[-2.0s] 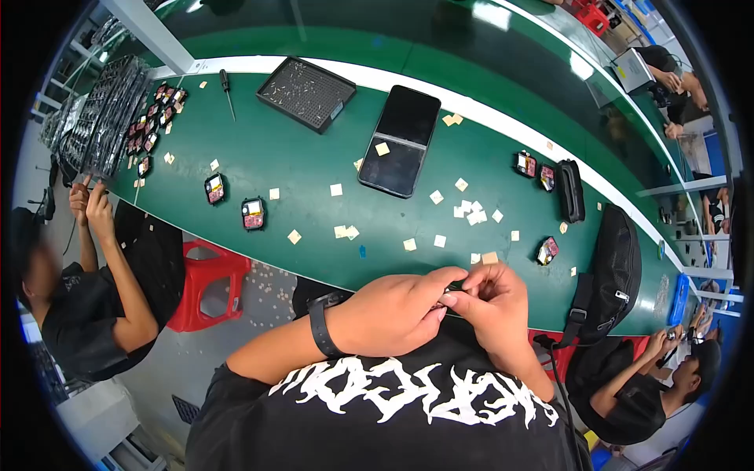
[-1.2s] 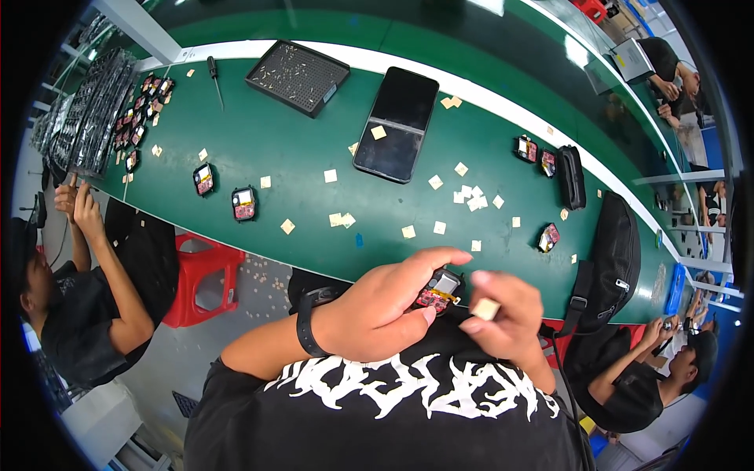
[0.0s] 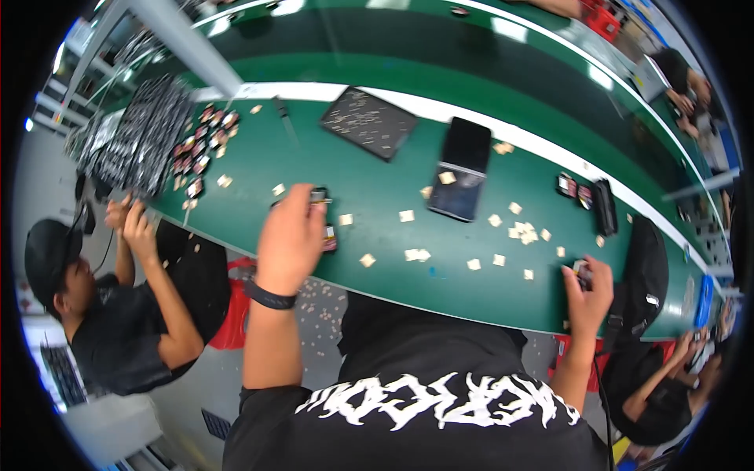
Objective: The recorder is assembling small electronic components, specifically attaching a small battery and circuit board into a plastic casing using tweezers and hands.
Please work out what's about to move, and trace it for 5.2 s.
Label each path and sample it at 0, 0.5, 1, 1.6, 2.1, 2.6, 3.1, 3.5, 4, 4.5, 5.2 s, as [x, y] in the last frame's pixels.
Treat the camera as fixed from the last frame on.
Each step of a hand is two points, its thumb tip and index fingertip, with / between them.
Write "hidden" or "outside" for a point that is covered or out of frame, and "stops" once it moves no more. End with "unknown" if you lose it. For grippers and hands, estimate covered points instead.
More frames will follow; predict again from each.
black casing with red circuit board and battery: [582, 274] [541, 296] [541, 284] [556, 278] [669, 277] [667, 286] stops
black casing with red circuit board and battery: hidden hidden hidden hidden [692, 214] [692, 214] [692, 214] [679, 205] [655, 237] [656, 236] [693, 312]
left hand: [319, 208]/[312, 189] [509, 261]/[513, 233] [528, 269]/[532, 272] [544, 263]/[547, 265] [672, 265]/[666, 268] [672, 269]/[672, 259] [566, 310]/[564, 302] [501, 295]/[500, 287] [508, 291]/[507, 281] [506, 293]/[506, 280] [654, 328]/[661, 308]
right hand: [566, 273]/[586, 259] [508, 322]/[549, 289] [555, 296]/[553, 315] [548, 316]/[569, 289] [530, 370]/[517, 391] [554, 378]/[544, 387] [673, 218]/[686, 215] [667, 208]/[675, 206] [666, 234]/[672, 227] [650, 241]/[656, 231] [663, 333]/[692, 301]

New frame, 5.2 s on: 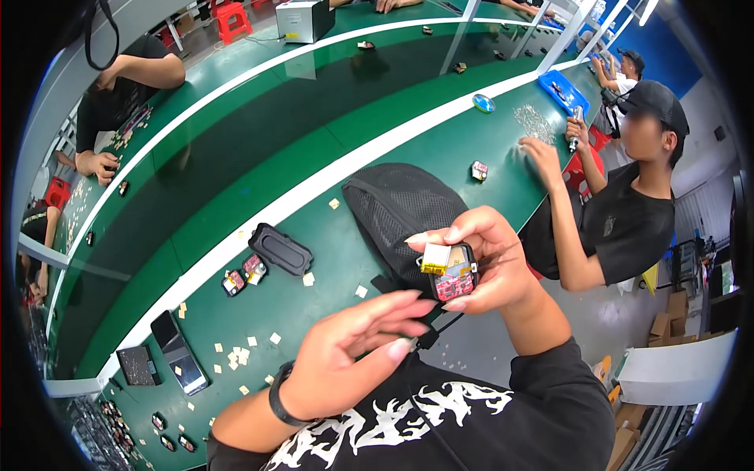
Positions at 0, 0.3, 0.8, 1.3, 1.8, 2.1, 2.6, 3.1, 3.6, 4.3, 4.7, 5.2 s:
black casing with red circuit board and battery: [452, 271] [420, 312] [500, 208] [483, 199] [483, 199] [483, 199] hidden hidden hidden hidden hidden hidden
black casing with red circuit board and battery: [233, 281] [233, 281] [233, 281] [241, 281] [248, 352] [229, 401] [219, 425] [241, 436] [241, 445] [244, 441] [247, 441] [241, 440]
metal tweezers: hidden hidden hidden hidden hidden [289, 400] [246, 422] [263, 437] [264, 456] [263, 433] [262, 433] [281, 466]
left hand: [402, 346]/[412, 291] [411, 347]/[423, 299] [305, 355]/[304, 335] [249, 289]/[239, 265] [232, 338]/[248, 332] [231, 408]/[225, 374] [229, 440]/[211, 398] [246, 449]/[238, 405] [243, 458]/[250, 421] [243, 454]/[248, 417] [240, 438]/[252, 421] [232, 444]/[238, 426]
right hand: [448, 312]/[452, 238] [414, 331]/[427, 285] [495, 219]/[503, 198] [510, 232]/[511, 219] [392, 399]/[383, 392] [296, 412]/[285, 400] [255, 426]/[232, 419] [268, 438]/[242, 435] [263, 448]/[244, 441] [264, 432]/[252, 429] [263, 434]/[251, 430] [268, 450]/[256, 449]

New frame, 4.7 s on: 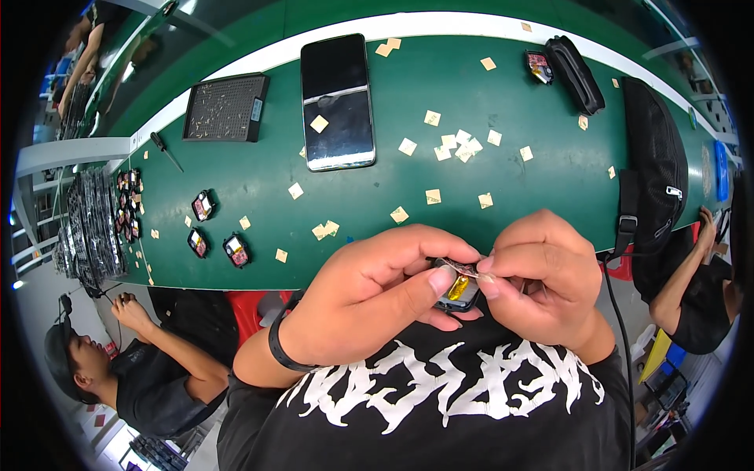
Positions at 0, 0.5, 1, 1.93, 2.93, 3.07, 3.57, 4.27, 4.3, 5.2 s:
black casing with red circuit board and battery: [457, 287] [461, 284] [447, 269] [406, 169] [414, 216] [417, 222] [432, 237] [459, 252] [459, 253] [330, 231]
metal tweezers: [497, 280] [505, 349] [502, 312] [525, 202] [498, 181] [479, 155] [504, 143] [478, 236] [478, 236] [508, 211]
left hand: [441, 277]/[470, 252] [433, 288]/[467, 254] [430, 260]/[456, 229] [387, 198]/[429, 170] [404, 213]/[415, 183] [408, 220]/[421, 193] [422, 220]/[446, 214] [450, 255]/[464, 225] [450, 256]/[465, 225] [312, 217]/[332, 205]
right hand: [478, 282]/[486, 269] [467, 312]/[474, 308] [463, 296]/[471, 259] [507, 210]/[508, 192] [486, 185]/[484, 170] [477, 159]/[475, 146] [494, 147]/[494, 142] [469, 268]/[493, 254] [469, 267]/[494, 254] [507, 214]/[505, 204]

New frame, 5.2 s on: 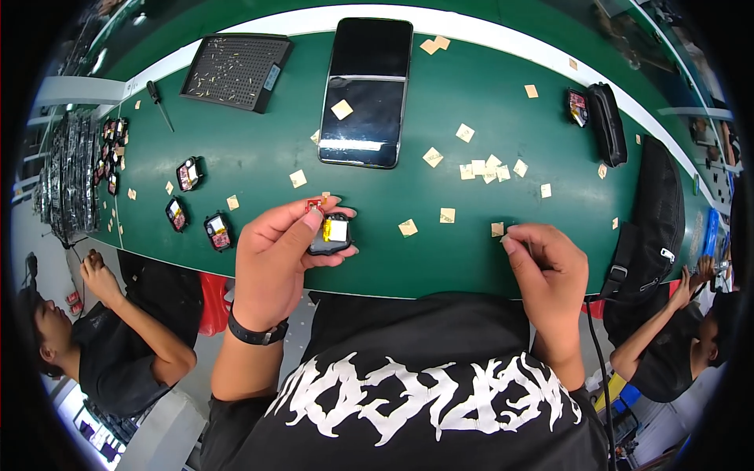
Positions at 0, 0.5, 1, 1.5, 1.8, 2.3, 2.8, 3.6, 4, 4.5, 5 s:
black casing with red circuit board and battery: [330, 232] [298, 226] [173, 241] [199, 290] [299, 287] [341, 284] [344, 265] [300, 268] [303, 283] [339, 291] [368, 337]
black oblong plastic case: [607, 124] [607, 124] [607, 124] [607, 124] [607, 124] [607, 124] [489, 201] [472, 166] [472, 166] [562, 140] [499, 142]
metal tweezers: [514, 241] [572, 243] [585, 244] [560, 273] [543, 291] [522, 279] [493, 263] hidden hidden hidden [548, 273]
left hand: [311, 212]/[334, 201] [272, 203]/[301, 190] [136, 241]/[157, 203] [167, 287]/[178, 255] [274, 273]/[293, 254] [321, 267]/[339, 253] [326, 247]/[342, 233] [273, 260]/[289, 233] [277, 278]/[291, 256] [318, 285]/[335, 262] [352, 330]/[366, 313]
right hand: [512, 244]/[512, 234] [570, 241]/[572, 232] [581, 240]/[588, 230] [552, 268]/[556, 262] [544, 279]/[552, 276] [593, 192]/[612, 178] [486, 251]/[507, 245] [520, 325]/[523, 319] [503, 257]/[518, 238] [546, 174]/[554, 177] [538, 258]/[555, 235]

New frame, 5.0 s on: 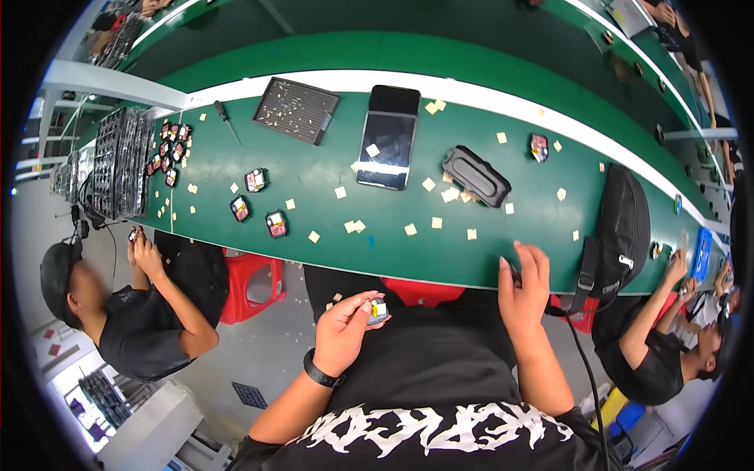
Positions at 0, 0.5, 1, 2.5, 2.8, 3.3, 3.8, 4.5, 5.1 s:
black casing with red circuit board and battery: [376, 311] [407, 351] [422, 323] [400, 372] [407, 383] [414, 382] [416, 383] [416, 384] hidden
red plastic stool: [422, 292] [422, 292] [419, 292] [401, 312] [402, 330] [406, 338] [410, 335] stops
metal tweezers: [514, 271] [476, 321] hidden hidden hidden hidden hidden hidden hidden
left hand: [365, 303]/[376, 293] [401, 348]/[408, 343] [417, 325]/[422, 317] [394, 373]/[399, 365] [403, 383]/[409, 376] [412, 385]/[417, 377] [413, 385]/[419, 377] [413, 387]/[417, 379] [413, 395]/[417, 386]
right hand: [506, 260]/[519, 242] [470, 320]/[470, 311] [459, 291]/[466, 275] [423, 349]/[420, 317] [426, 354]/[417, 324] [435, 350]/[421, 333] [482, 340]/[478, 341] [484, 348]/[481, 350] [489, 286]/[491, 287]

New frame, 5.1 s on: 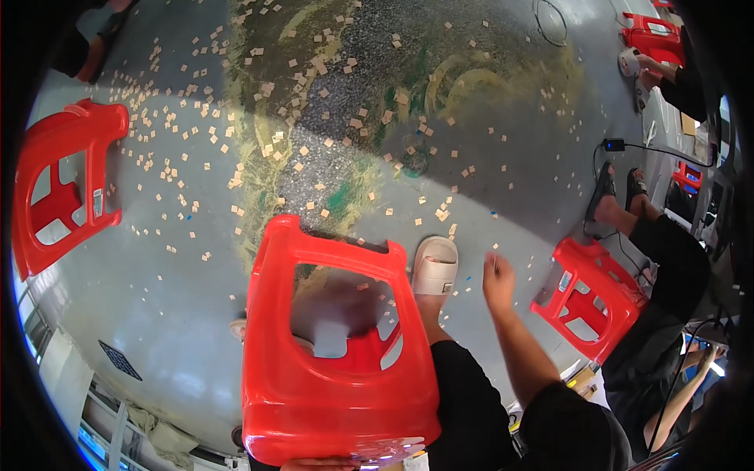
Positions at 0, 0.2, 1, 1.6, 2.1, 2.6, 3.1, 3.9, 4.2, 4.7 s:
black casing with red circuit board and battery: hidden hidden hidden hidden hidden [360, 467] [367, 450] [371, 383] [396, 436] hidden
red plastic stool: [339, 345] [335, 340] [297, 343] [330, 336] [311, 345] [296, 384] [312, 397] [348, 350] [382, 333] [382, 333]
metal tweezers: hidden [459, 170] [438, 94] [454, 176] [450, 222] [485, 272] [544, 346] outside outside hidden
left hand: outside/[347, 469] outside/[350, 468] outside/[357, 469] outside/[366, 466] outside/[358, 469] [348, 467]/[359, 456] [362, 450]/[372, 437] [370, 383]/[381, 363] [398, 438]/[408, 415] unknown
right hand: [482, 263]/[482, 264] [457, 167]/[456, 159] [407, 87]/[407, 88] [437, 143]/[436, 149] [445, 207]/[444, 214] [491, 257]/[488, 260] [549, 334]/[542, 337] [574, 470]/outside outside unknown

